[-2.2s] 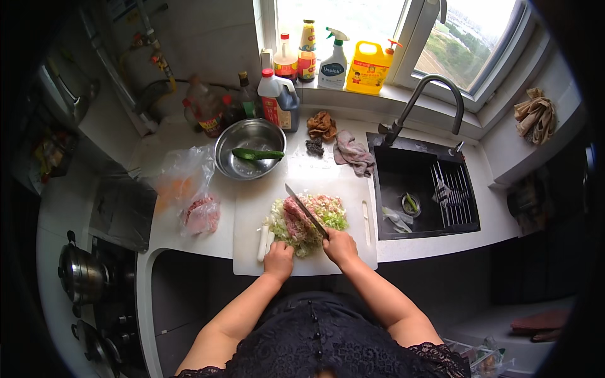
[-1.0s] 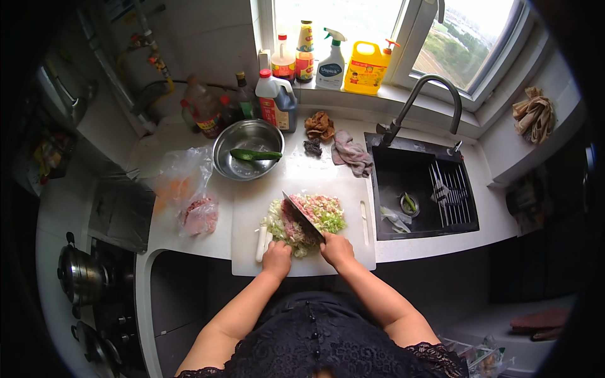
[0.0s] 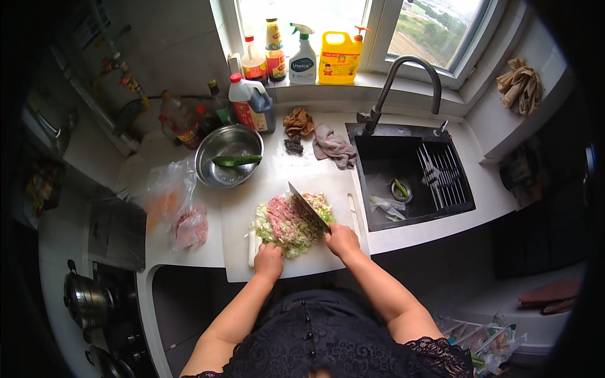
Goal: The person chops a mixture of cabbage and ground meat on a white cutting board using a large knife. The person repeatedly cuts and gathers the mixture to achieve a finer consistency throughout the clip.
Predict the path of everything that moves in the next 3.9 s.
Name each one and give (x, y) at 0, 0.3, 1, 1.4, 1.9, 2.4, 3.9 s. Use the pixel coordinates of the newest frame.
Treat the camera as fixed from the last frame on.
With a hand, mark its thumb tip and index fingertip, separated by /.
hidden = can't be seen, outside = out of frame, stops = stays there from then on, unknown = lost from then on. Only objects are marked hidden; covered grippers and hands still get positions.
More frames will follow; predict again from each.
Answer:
large steel cleaver: (308, 209) (308, 210) (302, 207) (301, 214) (295, 212) (295, 215) (340, 207)
right hand: (328, 234)/(326, 226) (328, 234)/(326, 226) (324, 236)/(323, 229) (325, 236)/(322, 229) (319, 239)/(317, 233) (319, 238)/(316, 231) (344, 233)/(346, 238)

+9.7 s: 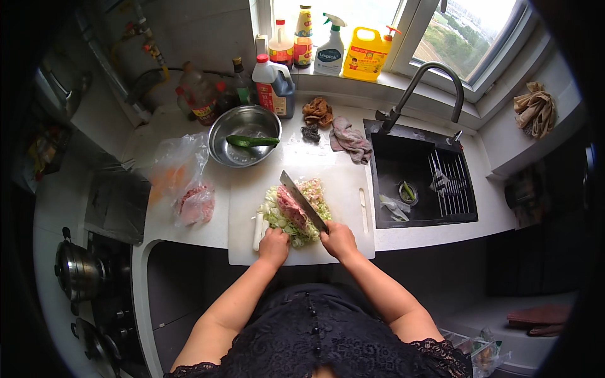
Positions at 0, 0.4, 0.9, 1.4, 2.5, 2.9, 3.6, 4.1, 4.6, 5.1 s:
right hand: (324, 233)/(323, 229) (320, 233)/(317, 225) (325, 231)/(324, 224) (322, 231)/(321, 225) (326, 229)/(325, 225) (323, 232)/(320, 226) (320, 230)/(318, 226) (321, 230)/(319, 226) (329, 226)/(328, 221) (333, 225)/(333, 221)

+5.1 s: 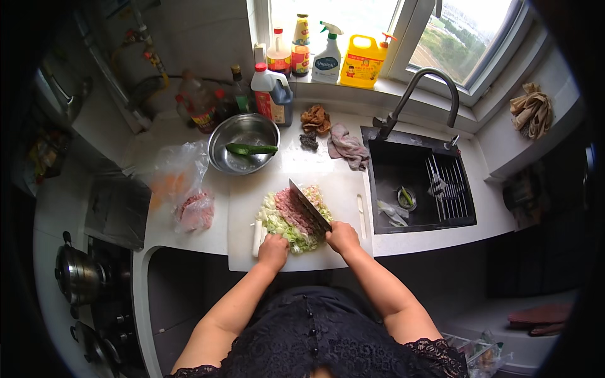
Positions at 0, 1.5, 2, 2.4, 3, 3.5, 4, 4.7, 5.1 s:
large steel cleaver: (308, 207) (296, 212) (296, 202) (304, 198) (311, 198) (301, 206) (293, 212) (302, 204) (305, 201)
right hand: (330, 231)/(331, 228) (320, 236)/(318, 232) (320, 229)/(320, 225) (324, 228)/(324, 223) (332, 228)/(332, 224) (324, 231)/(323, 227) (315, 235)/(317, 233) (325, 229)/(325, 225) (328, 230)/(327, 226)

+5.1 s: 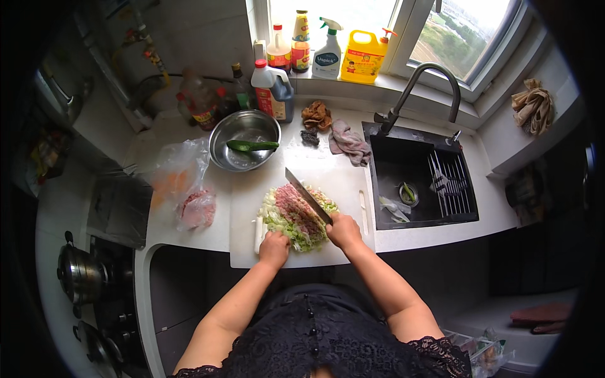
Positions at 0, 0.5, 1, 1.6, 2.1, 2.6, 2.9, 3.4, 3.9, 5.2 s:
large steel cleaver: (308, 197) (294, 214) (293, 206) (320, 194) (355, 214) (354, 218) (333, 208) (296, 205) (298, 203) (320, 181)
left hand: (288, 245)/(288, 244) (288, 245)/(287, 245) (289, 244)/(287, 242) (289, 245)/(287, 242) (290, 249)/(289, 247) (299, 256)/(295, 255) (306, 262)/(302, 259) (298, 254)/(294, 253) (290, 248)/(285, 246) (255, 216)/(250, 211)
right hand: (331, 226)/(330, 222) (317, 237)/(317, 233) (320, 233)/(320, 229) (337, 223)/(338, 222) (351, 239)/(355, 245) (352, 243)/(356, 249) (335, 239)/(336, 241) (318, 233)/(318, 230) (322, 229)/(323, 226) (347, 200)/(345, 199)

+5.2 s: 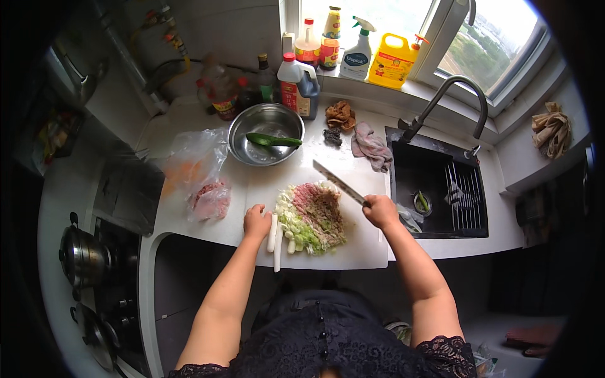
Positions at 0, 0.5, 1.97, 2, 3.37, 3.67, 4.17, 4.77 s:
large steel cleaver: (339, 183) (308, 181) (312, 210) (311, 208) (315, 202) (315, 202) (323, 207) (305, 212)
left hand: (269, 213)/(264, 207) (274, 202)/(276, 197) (298, 229)/(296, 225) (298, 229)/(295, 225) (303, 233)/(302, 231) (298, 233)/(299, 226) (295, 233)/(296, 228) (294, 236)/(294, 232)
right hand: (365, 206)/(363, 205) (343, 186)/(342, 185) (338, 235)/(336, 233) (338, 235)/(336, 232) (338, 234)/(339, 231) (338, 233)/(338, 229) (344, 231)/(344, 228) (329, 237)/(330, 234)

